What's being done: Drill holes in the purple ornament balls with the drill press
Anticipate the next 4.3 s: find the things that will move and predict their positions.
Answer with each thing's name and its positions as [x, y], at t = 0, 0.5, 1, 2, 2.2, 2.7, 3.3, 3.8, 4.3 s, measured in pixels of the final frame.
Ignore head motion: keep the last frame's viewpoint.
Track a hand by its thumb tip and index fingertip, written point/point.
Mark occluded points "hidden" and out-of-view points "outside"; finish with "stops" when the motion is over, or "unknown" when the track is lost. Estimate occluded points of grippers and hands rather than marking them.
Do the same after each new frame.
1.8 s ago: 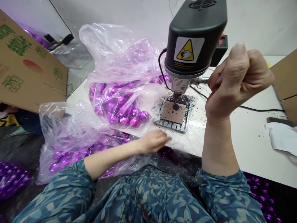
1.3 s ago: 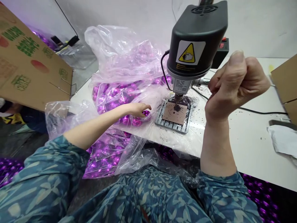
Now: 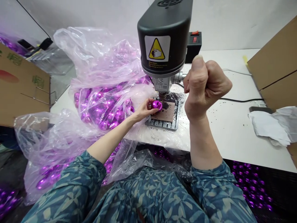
purple ornament ball: [157, 105] [163, 107] [165, 106] [162, 106] [162, 107] [162, 107] [159, 108] hidden hidden
left hand: [160, 110]/[157, 102] [165, 113]/[161, 103] [168, 114]/[164, 104] [167, 114]/[162, 104] [167, 114]/[163, 104] [167, 114]/[162, 104] [166, 116]/[160, 107] [163, 162]/[169, 159] [130, 113]/[134, 113]
right hand: [196, 59]/[195, 90] [195, 60]/[192, 88] [193, 63]/[194, 94] [203, 43]/[197, 83] [193, 66]/[195, 96] [187, 87]/[189, 107] [195, 40]/[197, 77] [201, 27]/[198, 71] [195, 34]/[197, 76]

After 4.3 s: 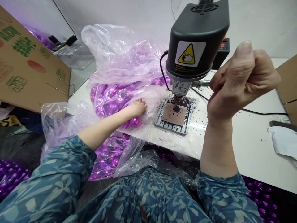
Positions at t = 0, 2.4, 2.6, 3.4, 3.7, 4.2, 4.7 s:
purple ornament ball: hidden hidden hidden [169, 109] [170, 109] [174, 111] [175, 111]
right hand: [244, 46]/[226, 85] [240, 52]/[223, 95] [238, 57]/[225, 97] [241, 61]/[223, 97] [240, 65]/[227, 95] [241, 68]/[227, 96] [225, 83]/[217, 109]

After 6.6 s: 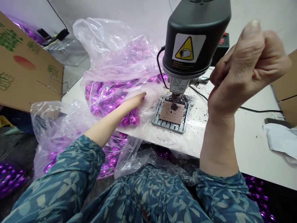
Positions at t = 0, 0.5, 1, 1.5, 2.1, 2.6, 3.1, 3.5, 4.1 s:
drill press lever with red knob: [211, 79] [213, 81] [215, 82] [214, 82] [207, 85] [207, 88] [210, 81] stops
purple ornament ball: [143, 97] [167, 103] [175, 108] [178, 110] [177, 109] [177, 109] [173, 153] [165, 159] hidden
left hand: [144, 100]/[147, 96] [167, 103]/[163, 98] [174, 114]/[170, 103] [176, 114]/[171, 104] [177, 115]/[171, 105] [178, 114]/[171, 105] [169, 161]/[175, 157] [163, 161]/[167, 163] [138, 102]/[142, 101]
right hand: [253, 23]/[227, 71] [254, 33]/[234, 76] [262, 42]/[236, 77] [254, 36]/[233, 82] [218, 83]/[212, 110] [210, 94]/[206, 114] [245, 33]/[228, 80] [252, 34]/[225, 81] [248, 39]/[226, 84]

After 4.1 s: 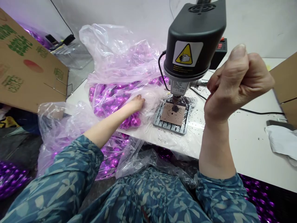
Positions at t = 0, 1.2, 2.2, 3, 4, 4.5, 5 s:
drill press lever with red knob: [208, 83] [210, 84] [205, 89] [207, 85] [208, 83] [211, 84] [212, 84]
purple ornament ball: [141, 102] [178, 110] [177, 110] [168, 163] hidden hidden hidden
left hand: [140, 104]/[144, 103] [175, 116]/[173, 106] [176, 115]/[173, 106] [167, 172]/[173, 165] unknown
right hand: [240, 47]/[224, 87] [238, 53]/[227, 93] [208, 98]/[208, 116] [241, 44]/[226, 79] [240, 46]/[221, 88] [239, 52]/[227, 88] [240, 56]/[227, 91]

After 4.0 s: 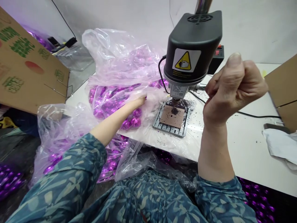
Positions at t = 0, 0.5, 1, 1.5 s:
purple ornament ball: hidden [166, 109] [171, 112] [173, 114]
right hand: [235, 56]/[219, 92] [234, 62]/[224, 93] [235, 65]/[224, 95] [231, 69]/[221, 100]

